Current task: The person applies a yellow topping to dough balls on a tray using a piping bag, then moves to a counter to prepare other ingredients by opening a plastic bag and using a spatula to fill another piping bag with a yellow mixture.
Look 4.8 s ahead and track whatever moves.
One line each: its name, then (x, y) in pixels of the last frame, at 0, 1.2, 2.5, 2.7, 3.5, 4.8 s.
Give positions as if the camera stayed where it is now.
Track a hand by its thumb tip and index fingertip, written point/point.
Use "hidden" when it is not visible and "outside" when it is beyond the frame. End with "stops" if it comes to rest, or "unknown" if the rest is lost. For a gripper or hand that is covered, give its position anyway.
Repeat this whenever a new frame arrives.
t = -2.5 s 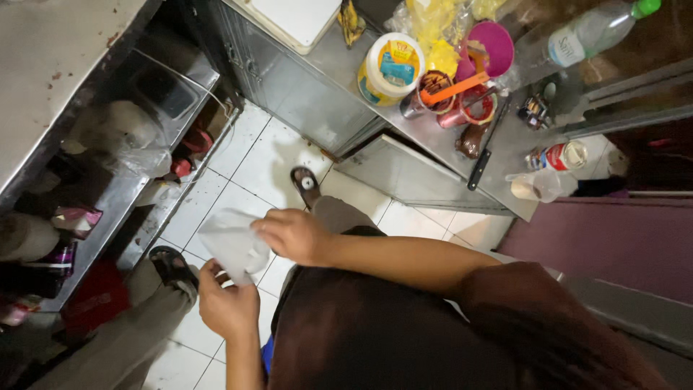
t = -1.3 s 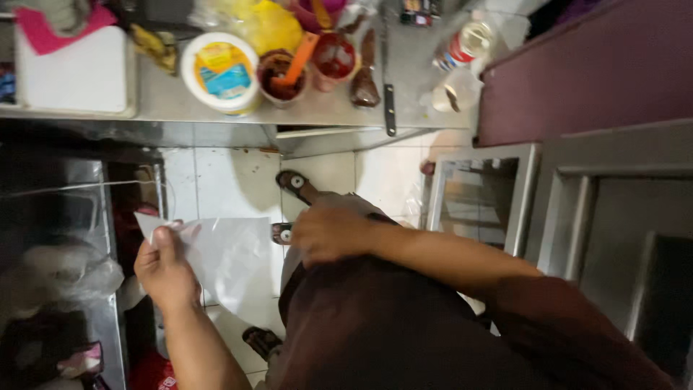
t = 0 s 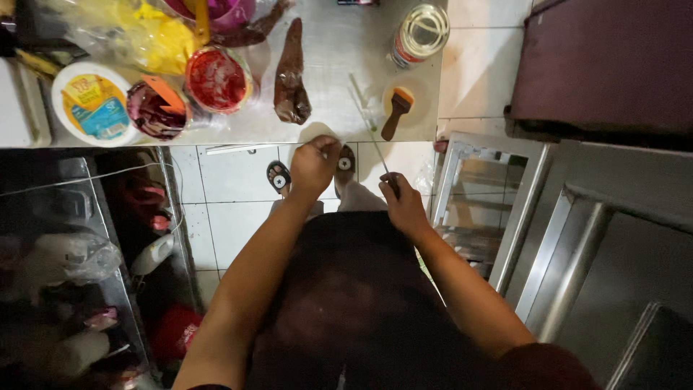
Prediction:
clear plastic piping bag: (328, 173) (331, 177) (319, 184) (318, 206) (329, 207) (331, 206)
long knife with black handle: (376, 141) (353, 158) (346, 151) (329, 142) (338, 145) (340, 147)
left hand: (338, 152)/(338, 153) (339, 153)/(334, 154) (320, 172)/(319, 165) (319, 173)/(320, 168) (335, 156)/(334, 158) (336, 157)/(335, 158)
right hand: (384, 190)/(385, 188) (372, 187)/(371, 197) (379, 194)/(366, 199) (368, 190)/(357, 186) (364, 175)/(366, 189) (363, 180)/(368, 199)

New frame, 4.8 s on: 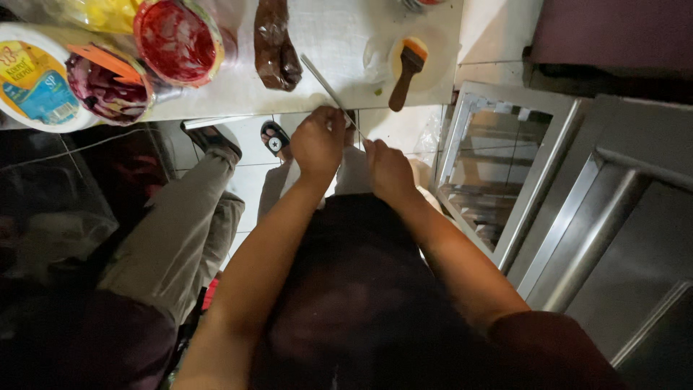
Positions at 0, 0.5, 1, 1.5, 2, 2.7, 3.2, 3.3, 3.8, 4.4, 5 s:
clear plastic piping bag: (334, 179) (329, 176) (315, 166) (311, 170) (275, 207) (241, 357) outside outside outside outside outside
long knife with black handle: (342, 110) (363, 106) (315, 61) (306, 48) (303, 81) hidden hidden hidden hidden hidden hidden
left hand: (338, 121)/(337, 123) (329, 121)/(332, 121) (312, 138)/(314, 131) (310, 146)/(316, 142) (247, 181)/(252, 172) outside outside outside outside outside outside
right hand: (369, 147)/(374, 168) (384, 159)/(386, 149) (324, 140)/(317, 123) (322, 138)/(320, 132) (318, 131)/(317, 130) (251, 305)/(247, 306) (280, 382)/(277, 380) outside outside outside outside

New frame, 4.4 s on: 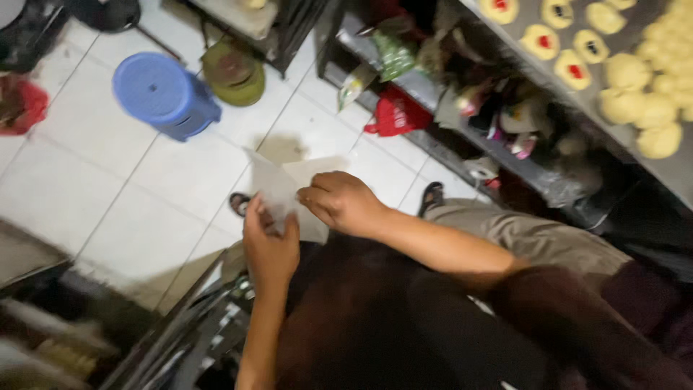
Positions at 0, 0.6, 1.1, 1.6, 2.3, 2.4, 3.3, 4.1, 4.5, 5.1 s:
clear plastic piping bag: (281, 197) (73, 268) outside outside outside outside outside outside outside outside
left hand: (287, 229)/(264, 211) (69, 310)/(74, 279) outside outside outside outside outside outside outside outside
right hand: (307, 210)/(307, 206) (68, 225)/(58, 227) outside outside outside outside outside outside outside outside

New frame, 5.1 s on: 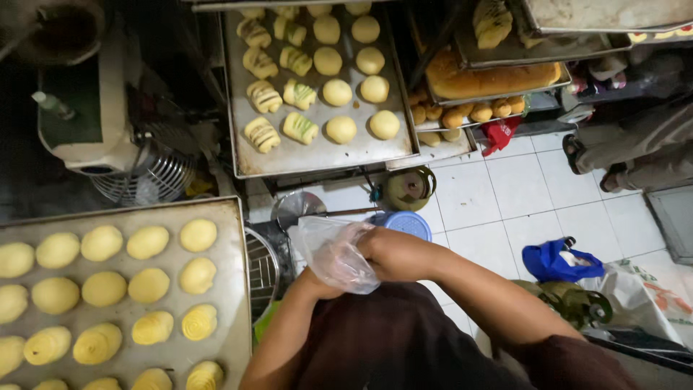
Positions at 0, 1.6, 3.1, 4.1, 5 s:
clear plastic piping bag: (334, 253) (335, 253) (296, 223) outside (342, 130)
left hand: (359, 272)/(366, 242) (334, 250)/(357, 247) (303, 215)/(316, 208) outside (365, 116)/(381, 105)

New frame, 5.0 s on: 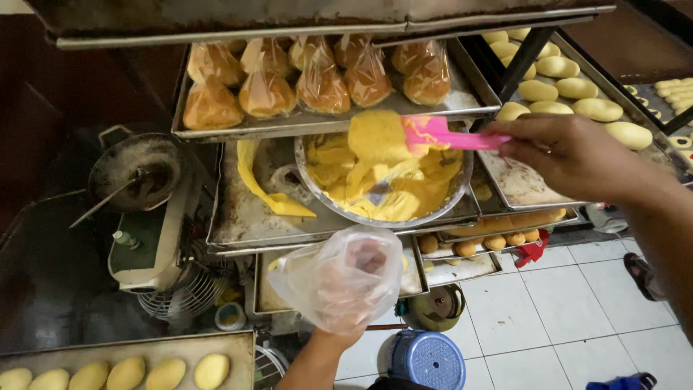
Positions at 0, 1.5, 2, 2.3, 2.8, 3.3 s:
clear plastic piping bag: (340, 280) (352, 301) (320, 302) (301, 263) (311, 275) (321, 279)
pink spatula: (442, 136) (429, 312) (442, 147) (416, 171) (422, 148) (434, 222)
left hand: (361, 268)/(375, 258) (384, 271)/(408, 282) (360, 287)/(360, 266) (327, 257)/(305, 225) (361, 261)/(345, 235) (352, 275)/(349, 240)
right hand: (503, 157)/(485, 138) (550, 314)/(495, 298) (514, 137)/(513, 131) (460, 169)/(461, 157) (480, 169)/(470, 158) (495, 216)/(509, 212)

